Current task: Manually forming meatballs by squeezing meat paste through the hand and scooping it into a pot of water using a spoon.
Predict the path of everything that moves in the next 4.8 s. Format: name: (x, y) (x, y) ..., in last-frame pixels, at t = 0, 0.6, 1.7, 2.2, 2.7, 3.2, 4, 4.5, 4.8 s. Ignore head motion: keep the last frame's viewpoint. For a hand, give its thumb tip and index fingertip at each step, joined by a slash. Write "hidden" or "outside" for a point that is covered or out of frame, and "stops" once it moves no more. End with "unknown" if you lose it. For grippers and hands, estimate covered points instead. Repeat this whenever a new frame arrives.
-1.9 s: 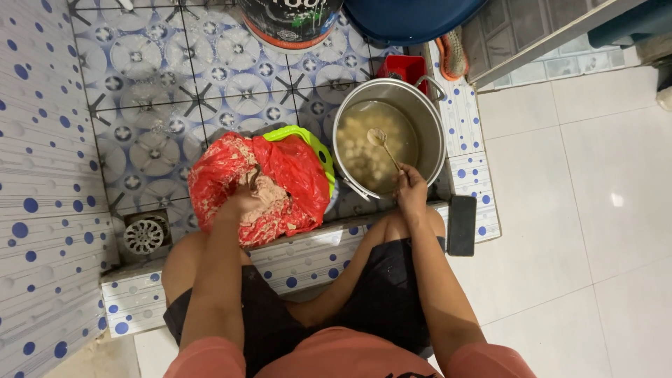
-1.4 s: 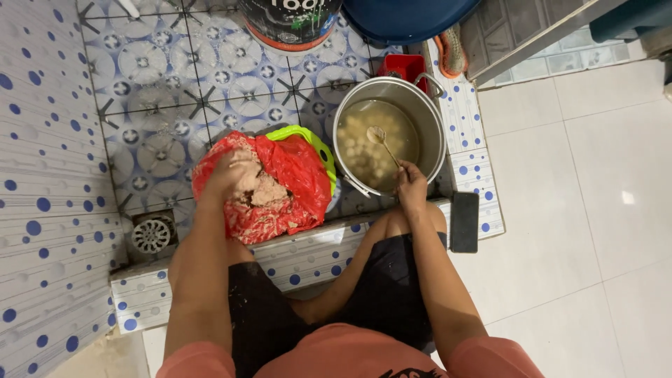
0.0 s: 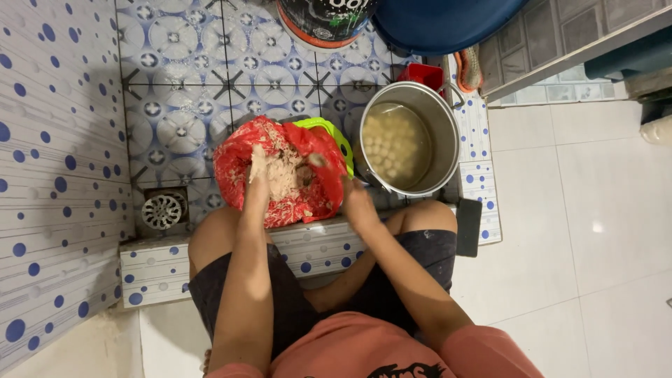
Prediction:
long-handled spoon: (328, 168) (342, 192) stops
lump of meat paste: (273, 172) (277, 176) (291, 183) (295, 184) (290, 184) (296, 185) (297, 171) (301, 165) (302, 167)
left hand: (256, 149)/(267, 149) (294, 172)/(282, 164) (320, 182)/(304, 184) (317, 176)/(316, 172) (319, 183)/(309, 187) (315, 173)/(313, 175) (308, 158)/(306, 178) (329, 169)/(313, 164) (330, 171)/(316, 167)
right hand: (347, 193)/(341, 180) (362, 216)/(356, 207) stops

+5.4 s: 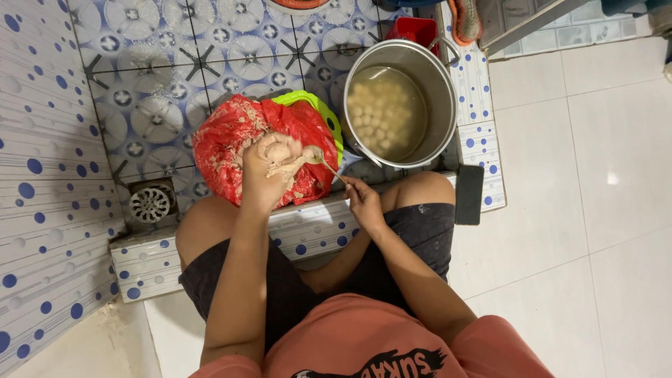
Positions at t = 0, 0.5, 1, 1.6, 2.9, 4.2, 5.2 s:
long-handled spoon: (324, 164) (343, 146) (310, 148) (296, 154) (392, 95) (408, 100) (298, 168)
formed meatball: hidden hidden (278, 158) (272, 154) (381, 91) hidden hidden
left hand: (310, 159)/(297, 152) (294, 153)/(296, 149) (305, 167)/(296, 158) (311, 157)/(292, 145) (296, 166)/(291, 158) (279, 145)/(281, 146) (262, 130)/(271, 138)
right hand: (349, 186)/(341, 179) (369, 177)/(361, 166) (358, 179)/(344, 166) (334, 180)/(321, 170) (407, 111)/(402, 105) (425, 122)/(420, 116) (324, 196)/(314, 184)

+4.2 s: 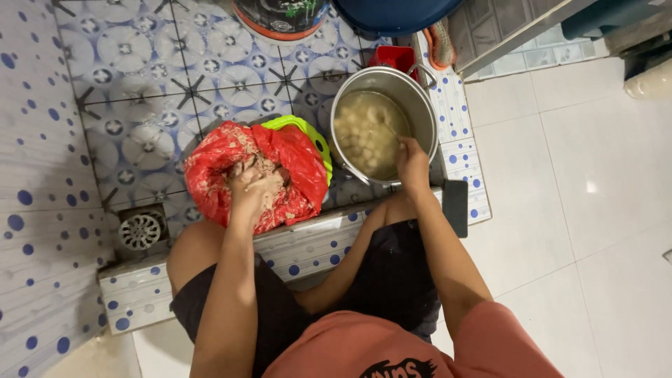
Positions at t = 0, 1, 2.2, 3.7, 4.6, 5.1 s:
long-handled spoon: (387, 126) (284, 197) (276, 197) (292, 193) (333, 205) (345, 222)
lump of meat paste: (257, 178) (253, 187) (252, 182) (265, 182) (242, 196) (244, 241)
left hand: (265, 174)/(266, 175) (247, 161)/(256, 168) (239, 159)/(248, 162) (258, 161)/(274, 172) (272, 189)/(257, 192) (270, 230)/(264, 220)
right hand: (405, 145)/(399, 140) (310, 223)/(300, 212) (303, 226)/(295, 214) (325, 206)/(309, 195) (363, 226)/(354, 220) (375, 245)/(365, 235)

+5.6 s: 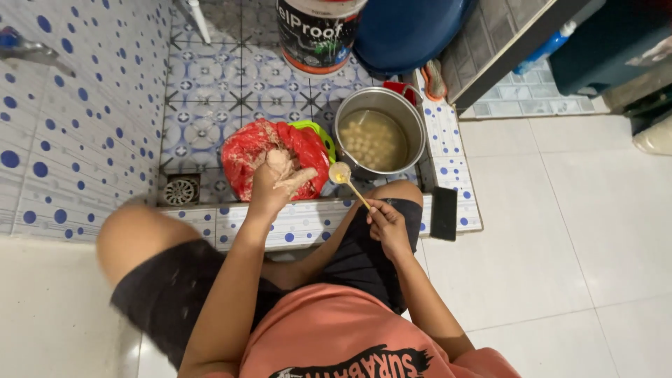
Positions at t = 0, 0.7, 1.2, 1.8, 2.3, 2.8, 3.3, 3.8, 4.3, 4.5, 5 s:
long-handled spoon: (351, 186) (344, 185) (348, 171) (345, 169) (343, 169) (343, 169) (343, 168) (354, 153) (354, 155) (355, 150) (325, 124)
lump of meat paste: (279, 164) (292, 162) (300, 136) (301, 137) (301, 141) (299, 144) (298, 143) (300, 142) (298, 145) (300, 146) (306, 152)
left hand: (312, 176)/(305, 156) (315, 163)/(309, 159) (321, 130)/(314, 128) (315, 130)/(306, 139) (324, 150)/(315, 141) (313, 134)/(315, 146) (319, 147)/(305, 153) (325, 143)/(315, 135) (322, 152)/(299, 158) (307, 132)/(311, 149) (327, 157)/(316, 148)
right hand: (373, 209)/(366, 200) (368, 206)/(361, 199) (368, 192)/(362, 186) (364, 189)/(359, 184) (363, 189)/(358, 183) (364, 189)/(357, 182) (364, 190)/(358, 182) (374, 177)/(368, 169) (375, 177)/(368, 168) (377, 174)/(370, 165) (355, 153)/(346, 140)

